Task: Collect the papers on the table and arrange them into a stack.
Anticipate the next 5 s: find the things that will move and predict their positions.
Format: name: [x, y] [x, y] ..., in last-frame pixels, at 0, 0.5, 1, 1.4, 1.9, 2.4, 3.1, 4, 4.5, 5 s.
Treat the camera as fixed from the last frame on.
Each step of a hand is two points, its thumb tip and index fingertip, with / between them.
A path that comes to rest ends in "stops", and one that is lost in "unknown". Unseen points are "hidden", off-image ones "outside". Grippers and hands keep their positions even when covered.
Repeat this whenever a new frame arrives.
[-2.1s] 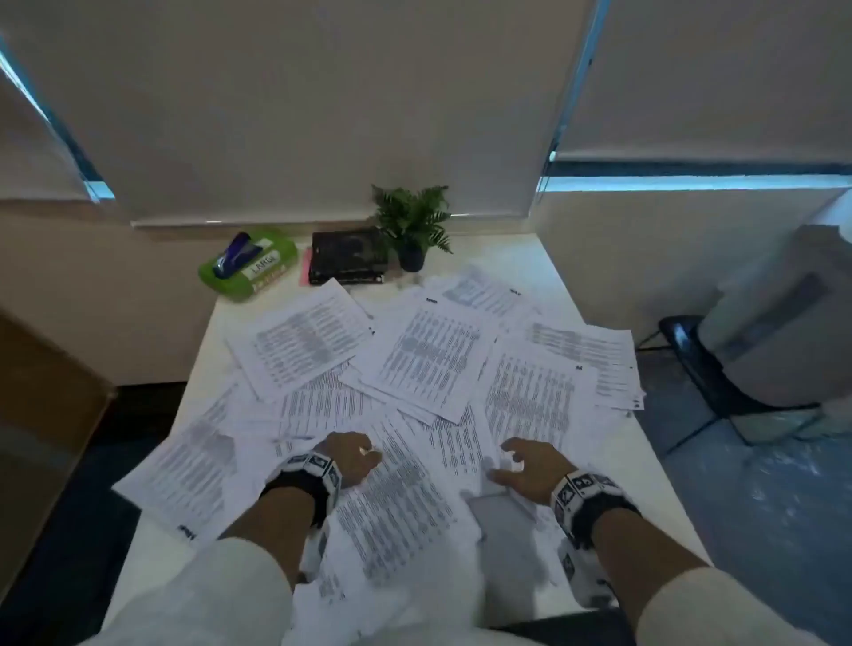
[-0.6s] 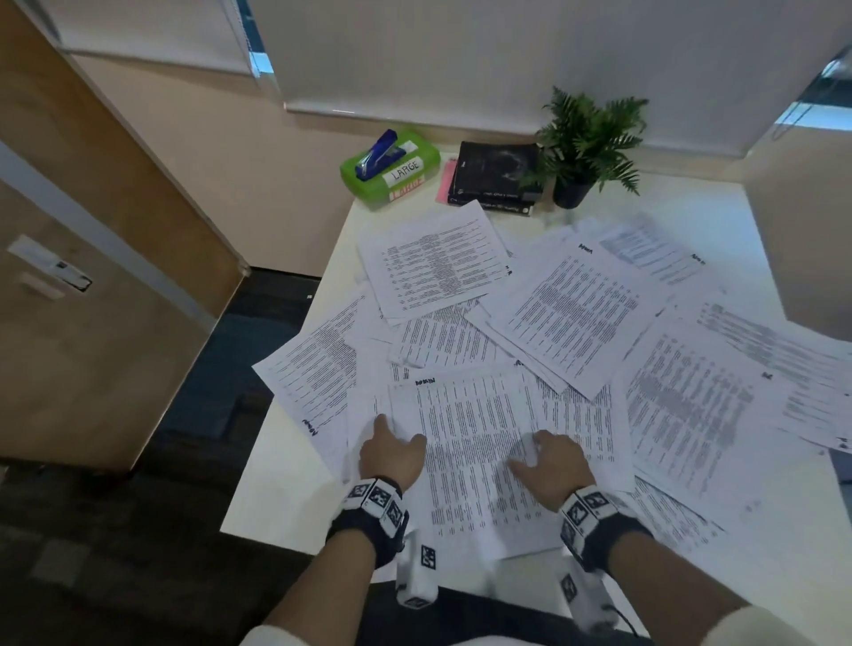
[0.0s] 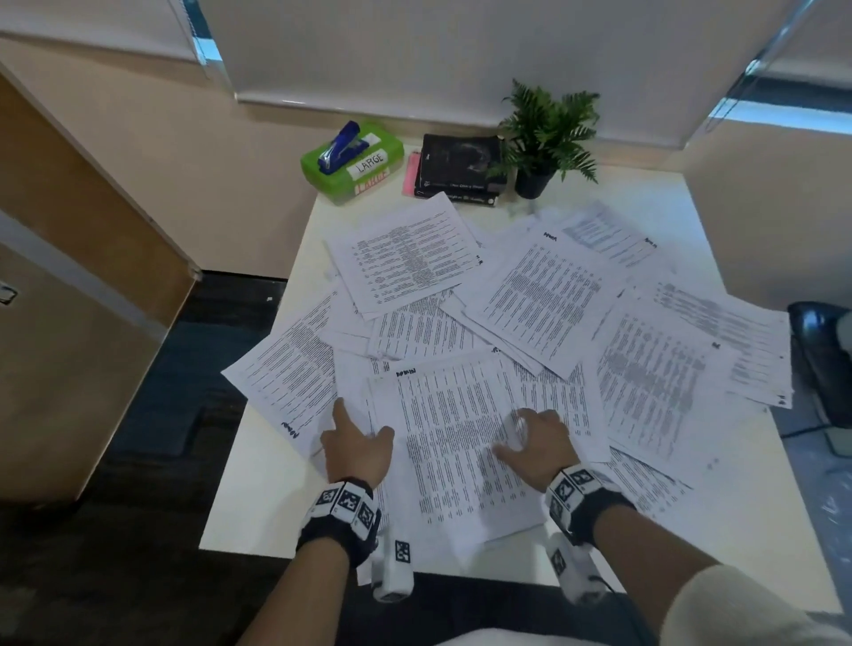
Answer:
stack of printed papers: [450, 446] [463, 446] [480, 443] [474, 440] [450, 397] [601, 378] [675, 440] [577, 313] [547, 299] [570, 320]
printed sheets marked Admin: [543, 296] [543, 296] [543, 296] [543, 296] [543, 296] [543, 296] [543, 296] [543, 296] [550, 237] hidden
left hand: [385, 429]/[336, 401] [395, 436]/[351, 425] [421, 434]/[370, 414] [425, 437]/[408, 419] [403, 396]/[392, 371] [525, 364]/[525, 356] [528, 381]/[493, 360] [496, 283]/[478, 274] [514, 286]/[487, 276] [515, 304]/[499, 304]
right hand: [493, 444]/[520, 412] [502, 429]/[526, 405] [507, 422]/[519, 418] [505, 423]/[519, 410] [485, 406]/[493, 393] [613, 396]/[628, 390] [694, 427]/[696, 412] [596, 320]/[629, 326] [574, 305]/[598, 310] [606, 317]/[628, 321]

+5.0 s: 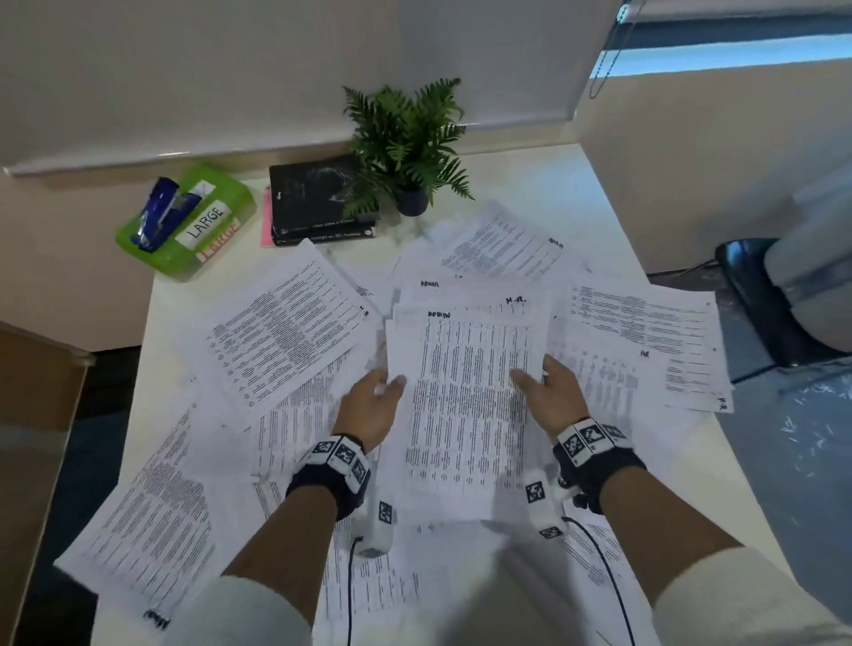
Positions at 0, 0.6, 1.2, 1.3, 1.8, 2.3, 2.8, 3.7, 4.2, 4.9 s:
stack of printed papers: [459, 406] [627, 471] [677, 491] [684, 466] [684, 466] [684, 466] [684, 466] [650, 505] [619, 498] [614, 516]
printed sheets marked IT: hidden [444, 350] [444, 350] [441, 347] [484, 409] [466, 454] [553, 449] hidden hidden hidden
left hand: [404, 377]/[392, 372] [546, 459]/[544, 455] [446, 428]/[407, 399] [436, 413]/[395, 395] [504, 530]/[502, 490] [409, 453]/[374, 426] [435, 453]/[420, 432] [555, 394]/[512, 343] [573, 489]/[540, 452] [574, 501]/[552, 462]
right hand: [512, 366]/[542, 354] [644, 445]/[654, 427] [633, 425]/[641, 406] [576, 420]/[579, 405] [512, 404]/[528, 401] [486, 448]/[529, 403] [609, 437]/[605, 417] [670, 476]/[708, 468] [636, 470]/[661, 458] [631, 458]/[656, 457]

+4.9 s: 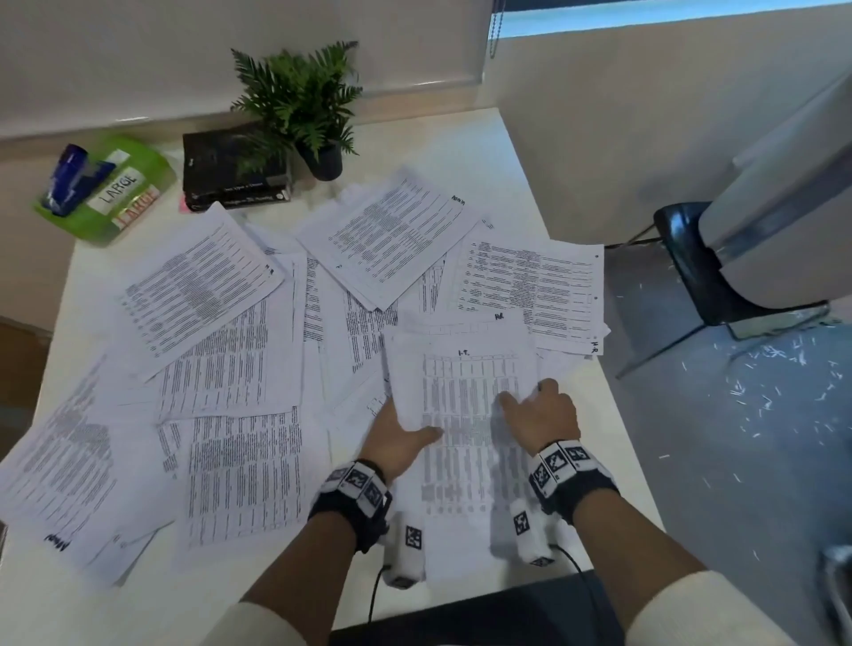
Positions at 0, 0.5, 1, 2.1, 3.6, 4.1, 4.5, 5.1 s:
stack of printed papers: [466, 437] [479, 444] [466, 454] [524, 400] [401, 355] [397, 358] [406, 413] [371, 428]
bunch of printed table sheets: [530, 293] [530, 293] [530, 293] [530, 293] [534, 283] [539, 320] [533, 306] [533, 306]
left hand: [441, 429]/[426, 397] [392, 411]/[359, 369] [418, 411]/[375, 386] [400, 405]/[391, 390] [353, 378]/[349, 360] [343, 374]/[348, 351] [355, 412]/[353, 393] [327, 422]/[303, 377]
right hand: [504, 392]/[536, 395] [517, 407]/[549, 411] [498, 416]/[526, 416] [569, 380]/[571, 364] [594, 335]/[597, 337] [588, 343]/[587, 330] [478, 335]/[457, 318] [485, 347]/[536, 330]

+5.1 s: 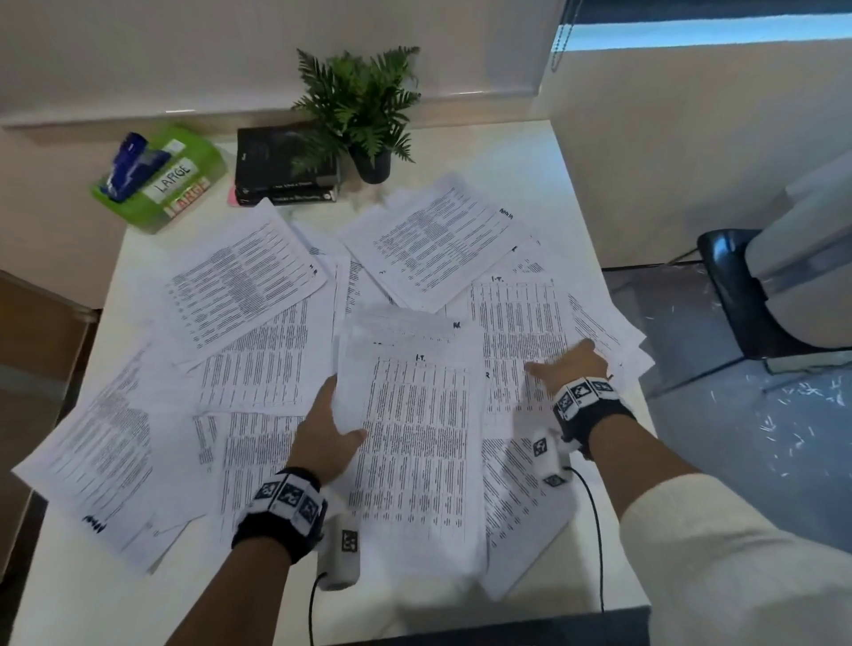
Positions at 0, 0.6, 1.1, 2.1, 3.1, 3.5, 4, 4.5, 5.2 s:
stack of printed papers: [410, 442] [467, 433] [535, 435] [449, 484] [431, 471] [423, 520] stops
bunch of printed table sheets: [592, 320] [592, 320] [592, 320] [592, 320] [592, 320] [592, 320] [592, 320] [592, 320] [555, 327]
printed sheets marked Admin: [437, 242] [437, 242] [437, 242] [437, 242] [437, 242] [437, 242] [408, 234] [367, 419] [525, 525]
left hand: [365, 431]/[343, 382] [415, 436]/[414, 403] [415, 434]/[377, 392] [409, 472]/[394, 449] [384, 430]/[357, 393] [336, 372]/[323, 344] [305, 355]/[312, 333] [353, 420]/[338, 405] [419, 447]/[406, 409]
right hand: [525, 367]/[579, 353] [530, 441]/[530, 440] [577, 434]/[577, 405] [491, 478]/[509, 419] [462, 449]/[495, 418] [435, 309]/[459, 325] [431, 298]/[431, 298] [477, 466]/[483, 466] [619, 349]/[651, 363]

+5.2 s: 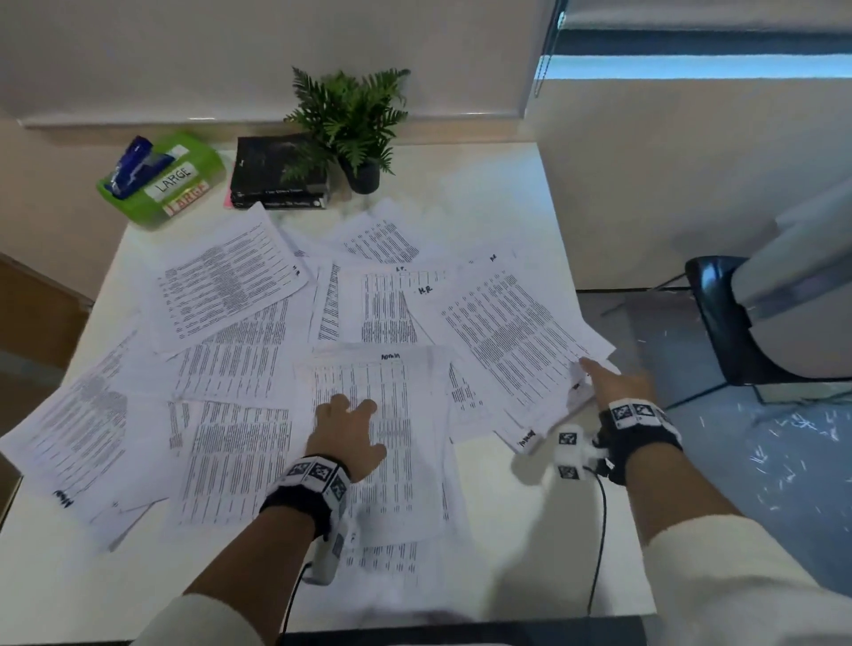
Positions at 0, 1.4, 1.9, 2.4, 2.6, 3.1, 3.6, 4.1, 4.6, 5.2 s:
stack of printed papers: [383, 493] [383, 493] [383, 493] [371, 490] [379, 492] [377, 476] stops
bunch of printed table sheets: [509, 333] [423, 340] [373, 446] [374, 463] [379, 482] [380, 459] [380, 459] [380, 459] hidden hidden
printed table sheets: [224, 277] [224, 277] [224, 277] [224, 277] [224, 277] [224, 277] [224, 277] [219, 272] [306, 387] [378, 452]
left hand: [379, 444]/[371, 407] [381, 360]/[351, 359] [338, 428]/[305, 397] [290, 439]/[303, 432] [302, 474]/[296, 429] [165, 448]/[165, 435] [165, 363]/[162, 341] [173, 337]/[187, 322] [259, 479]/[275, 470] [231, 376]/[179, 346]
right hand: [579, 360]/[613, 377] [492, 381]/[490, 410] [418, 415]/[452, 433] [420, 444]/[445, 472] [426, 449]/[454, 484] [349, 411]/[365, 414] [236, 421]/[264, 401] [230, 415]/[270, 383] [310, 385]/[353, 385] [410, 408]/[441, 414]

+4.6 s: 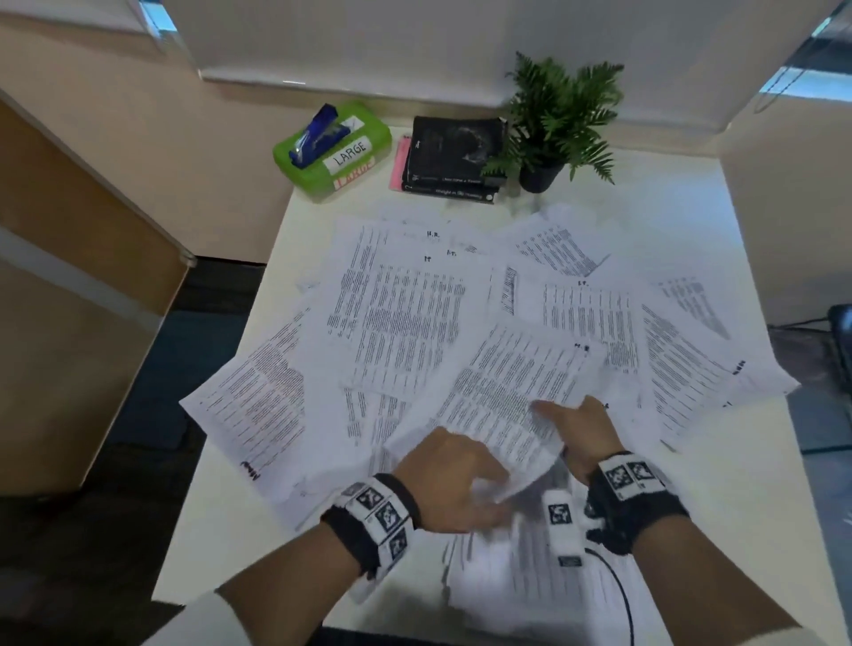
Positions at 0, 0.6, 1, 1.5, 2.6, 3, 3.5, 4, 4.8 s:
printed table sheets: [503, 400] [560, 476] [562, 481] [562, 481] [562, 481] [562, 481] [562, 481] hidden hidden
printed sheets marked IT: [406, 320] [406, 320] [406, 320] [406, 320] [424, 328] [430, 326] [372, 316] [551, 305] [580, 390]
printed table sheet: [377, 420] [377, 420] [377, 420] [377, 420] [377, 420] [377, 420] [408, 503] [600, 613] outside
left hand: [498, 502]/[493, 489] [411, 372]/[360, 333] [401, 382]/[347, 346] [410, 376]/[347, 337] [401, 371]/[363, 344] [397, 369]/[360, 342] [346, 390]/[336, 358] [478, 399]/[468, 339] [489, 435]/[491, 402]
right hand: [517, 400]/[538, 402] [613, 440]/[640, 451] [616, 417]/[633, 408] [569, 426]/[582, 421] [611, 460]/[621, 451] [619, 466]/[627, 458] [587, 410]/[598, 406] [630, 353]/[602, 323] [647, 390]/[661, 416]

